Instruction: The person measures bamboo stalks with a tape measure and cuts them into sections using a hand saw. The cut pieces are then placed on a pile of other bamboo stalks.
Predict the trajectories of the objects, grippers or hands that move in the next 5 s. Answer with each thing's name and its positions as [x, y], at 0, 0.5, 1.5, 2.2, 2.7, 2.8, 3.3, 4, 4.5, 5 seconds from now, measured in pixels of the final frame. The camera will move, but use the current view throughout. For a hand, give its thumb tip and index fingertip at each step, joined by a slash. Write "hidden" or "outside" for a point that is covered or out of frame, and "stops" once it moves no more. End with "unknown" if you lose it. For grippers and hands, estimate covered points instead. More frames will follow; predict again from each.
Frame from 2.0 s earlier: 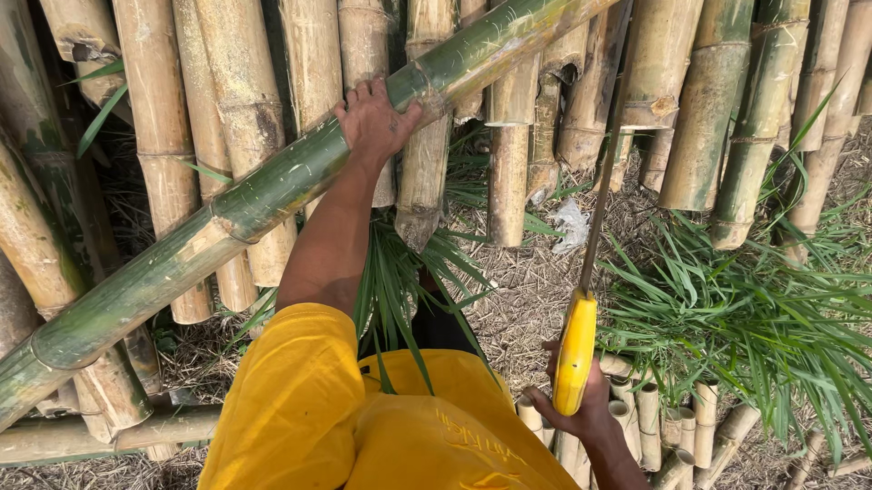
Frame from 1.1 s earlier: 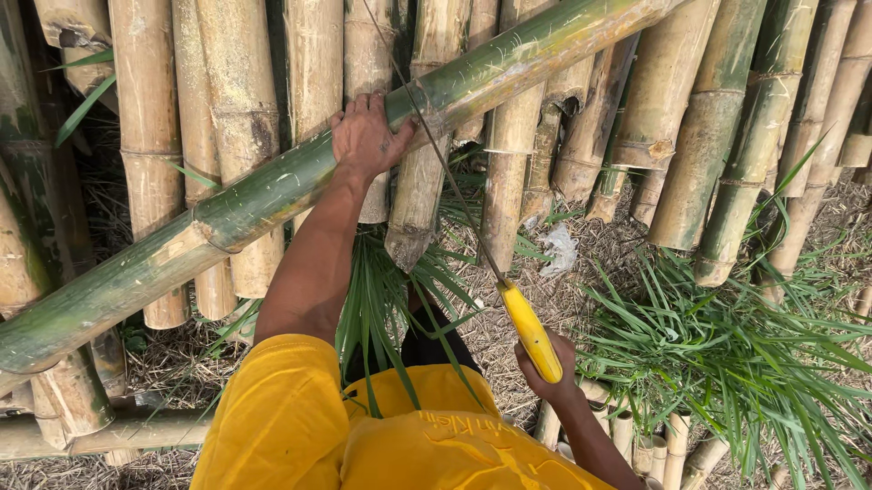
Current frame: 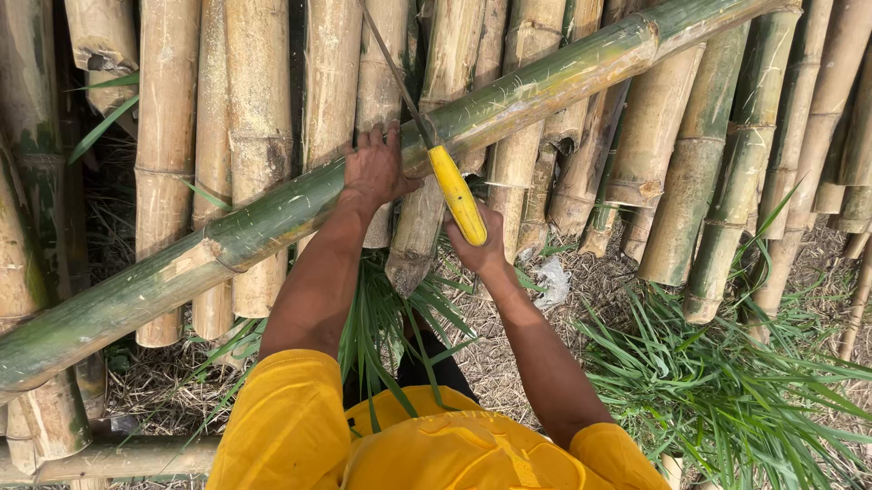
hand saw with yellow handle: [425, 133] [414, 104] [433, 158] [432, 138] [420, 123] [442, 176] [428, 140] [496, 283] [476, 243] [450, 185]
right hand: [448, 220]/[452, 218] [443, 193]/[446, 193] [473, 270]/[472, 260] [464, 237]/[465, 234] [444, 207]/[446, 204] [480, 284]/[477, 280] [461, 239]/[460, 233] [541, 407]/[537, 394] [512, 348]/[513, 341] [491, 295]/[488, 290]

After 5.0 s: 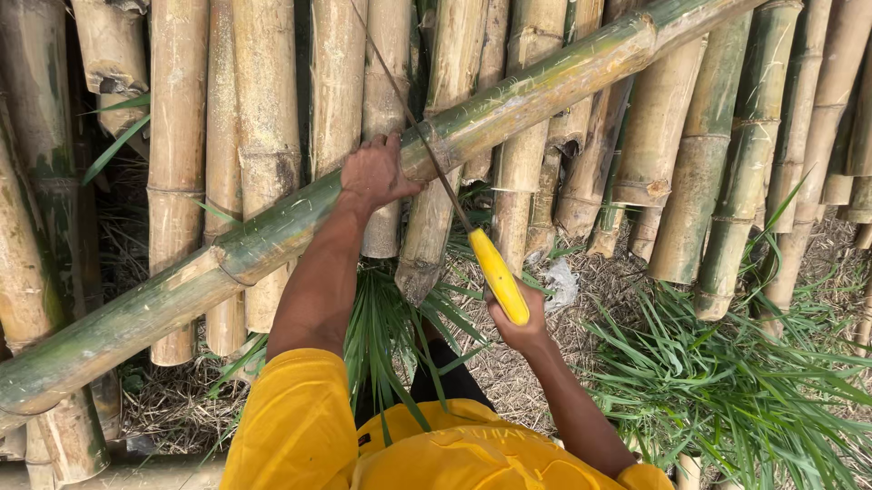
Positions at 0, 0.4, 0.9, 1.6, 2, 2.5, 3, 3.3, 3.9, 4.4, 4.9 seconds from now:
hand saw with yellow handle: [450, 193] [418, 133] [442, 181] [404, 158] [242, 161] [388, 266] [402, 278] [302, 181] [345, 215] [321, 194] [307, 183]
green and tan bamboo pole: [450, 139] [459, 135] [459, 140] [421, 131] [292, 134] [287, 138] [289, 140] [289, 138] [293, 135] [297, 137] [287, 134]
left hand: [423, 191]/[388, 140] [426, 196]/[392, 130] [422, 196]/[392, 138] [388, 189]/[358, 132] [294, 214]/[230, 167] [293, 205]/[235, 150] [291, 205]/[238, 154] [290, 206]/[237, 150] [285, 205]/[241, 154] [281, 207]/[246, 161] [278, 204]/[237, 156]
right hand: [493, 302]/[490, 297] [449, 222]/[453, 220] [481, 276]/[481, 272] [441, 242]/[441, 236] [321, 255]/[318, 237] [460, 349]/[450, 330] [475, 363]/[463, 342] [378, 262]/[373, 260] [421, 300]/[416, 296] [391, 275]/[386, 270] [375, 259]/[370, 255]

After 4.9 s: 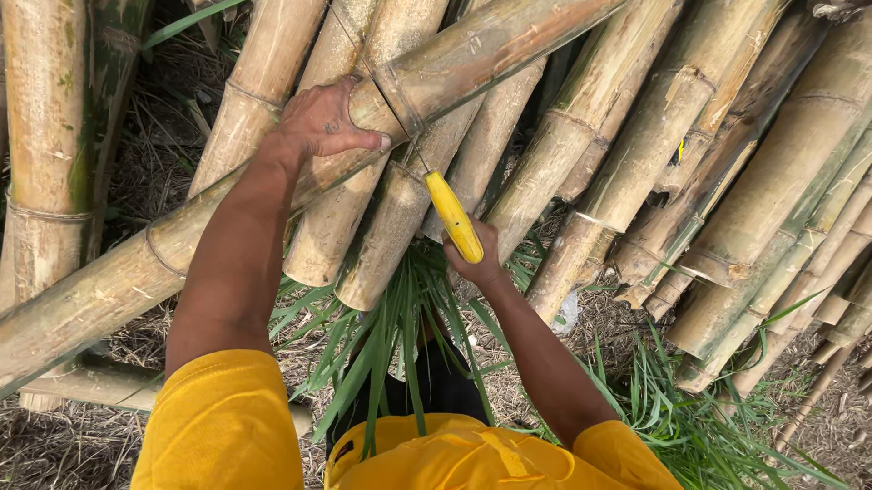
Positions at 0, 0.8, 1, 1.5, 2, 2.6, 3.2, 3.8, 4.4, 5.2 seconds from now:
hand saw with yellow handle: [409, 140] [419, 144] [432, 177] [410, 142] [397, 131] [408, 157] [458, 126] stops
green and tan bamboo pole: [422, 84] [434, 96] [437, 89] [440, 90] [446, 105] [662, 40] stops
shorter green and tan bamboo section: hidden hidden hidden hidden hidden [166, 290] [93, 344] [149, 353] outside outside
left hand: [383, 152]/[349, 85] [398, 163]/[367, 87] [398, 158]/[363, 81] [396, 160]/[360, 83] [399, 180]/[367, 109] [381, 229]/[357, 156] [404, 287]/[383, 213] [212, 326]/[226, 317] outside outside
right hand: [449, 240]/[447, 234] [458, 243]/[459, 238] [479, 286]/[478, 277] [455, 249]/[459, 241] [449, 237]/[455, 228] [495, 267]/[492, 246] [421, 217]/[409, 208] [420, 234]/[421, 228] [373, 387]/[362, 378] [400, 357]/[397, 331]

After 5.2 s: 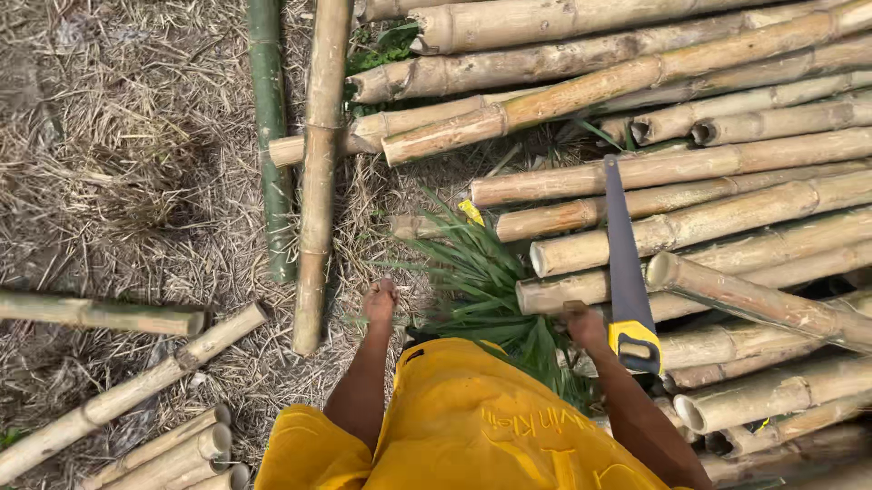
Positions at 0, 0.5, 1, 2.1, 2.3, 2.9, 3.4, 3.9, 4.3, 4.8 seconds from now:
hand saw with yellow handle: [627, 279] [627, 279] [627, 279] [627, 279] [627, 279] [608, 251] [645, 233] [707, 344] [712, 360] [715, 275]
green and tan bamboo pole: [763, 302] [763, 302] [763, 302] [763, 302] [763, 302] [763, 302] [763, 302] [782, 282] [768, 296] [800, 284]
left hand: [388, 273]/[389, 279] [547, 276]/[553, 278] [524, 276]/[522, 278] [509, 276]/[509, 276] [524, 276]/[521, 277] [600, 283]/[598, 282] [586, 276]/[578, 276] [662, 247]/[646, 236] [644, 285]/[637, 289] [666, 333]/[661, 319]
right hand: [564, 294]/[566, 286] [613, 426]/[605, 423] [577, 431]/[568, 427] [616, 388]/[608, 395] [637, 373]/[635, 373] [618, 329]/[630, 323] [633, 345]/[640, 336] [635, 395]/[634, 402] [638, 395]/[634, 402] [686, 363]/[697, 361]

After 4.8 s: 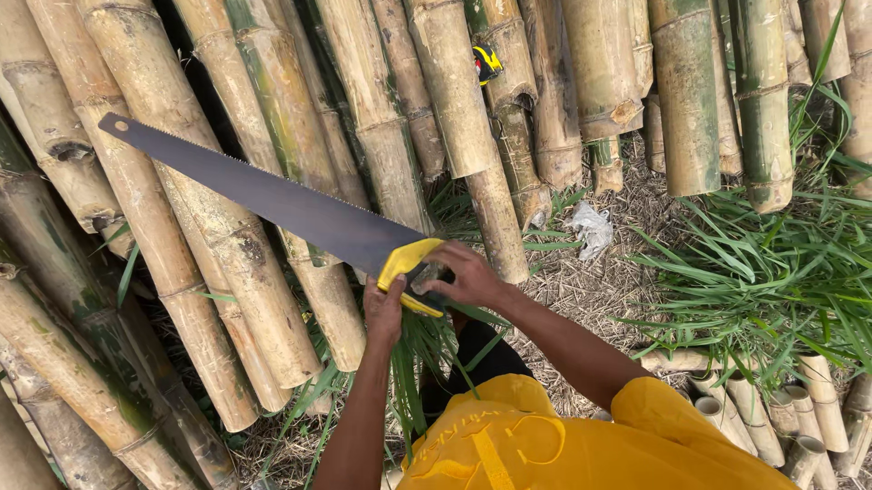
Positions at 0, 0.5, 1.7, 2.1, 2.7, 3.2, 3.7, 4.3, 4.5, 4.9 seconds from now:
hand saw with yellow handle: [313, 220] [303, 189] [213, 203] [213, 203] [213, 203] [213, 203] [213, 203] [213, 203] [299, 223] [304, 225]
thick tan and green bamboo pole: [452, 84] [459, 84] [453, 64] [436, 137] [287, 317] [298, 445] [289, 441] [297, 392] [283, 365] [301, 340]
left hand: [401, 275]/[389, 264] [359, 258]/[349, 248] [404, 264]/[400, 248] [390, 224]/[411, 205] [279, 440]/[345, 398] outside/[312, 481] [275, 468]/[308, 448] [291, 447]/[316, 426] [284, 410]/[316, 393] [295, 430]/[328, 425]
right hand: [425, 290]/[426, 258] [459, 167]/[503, 134] [493, 145]/[483, 147] [445, 260]/[439, 257] [447, 280]/[431, 268] [326, 334]/[316, 332] [341, 434]/[340, 395] [351, 280]/[349, 262] [375, 242]/[368, 216] [384, 254]/[371, 222]

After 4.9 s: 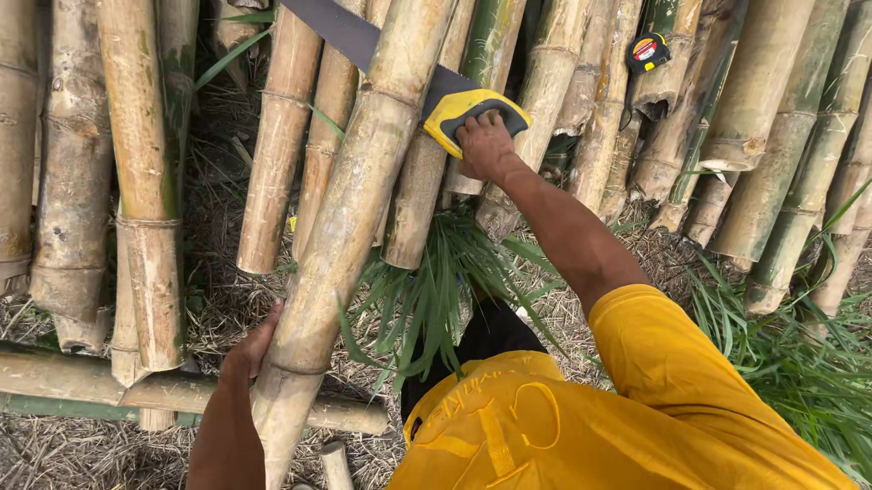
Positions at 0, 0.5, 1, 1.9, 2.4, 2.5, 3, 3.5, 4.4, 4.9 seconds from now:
hand saw with yellow handle: [439, 93] [488, 196] [572, 289] [592, 158] [594, 190] stops
thick tan and green bamboo pole: [354, 204] [358, 220] [356, 193] [374, 198] [449, 211] [449, 221] [465, 246] [456, 262] [396, 239] [440, 152]
left hand: [278, 300]/[299, 318] [294, 328]/[309, 337] [296, 327]/[315, 351] [305, 325]/[315, 331] [331, 374]/[344, 362] [337, 376]/[349, 363] [323, 402]/[334, 379] [267, 432]/[274, 404] [204, 403]/[125, 362] [402, 207]/[399, 130]
right hand: [462, 170]/[465, 136] [556, 263]/[558, 240] [587, 385]/[602, 369] [511, 158]/[510, 165] [469, 193]/[429, 199] [449, 233]/[418, 241] [419, 316]/[397, 324] [394, 351]/[370, 359] [495, 176]/[461, 160] [577, 133]/[530, 123]

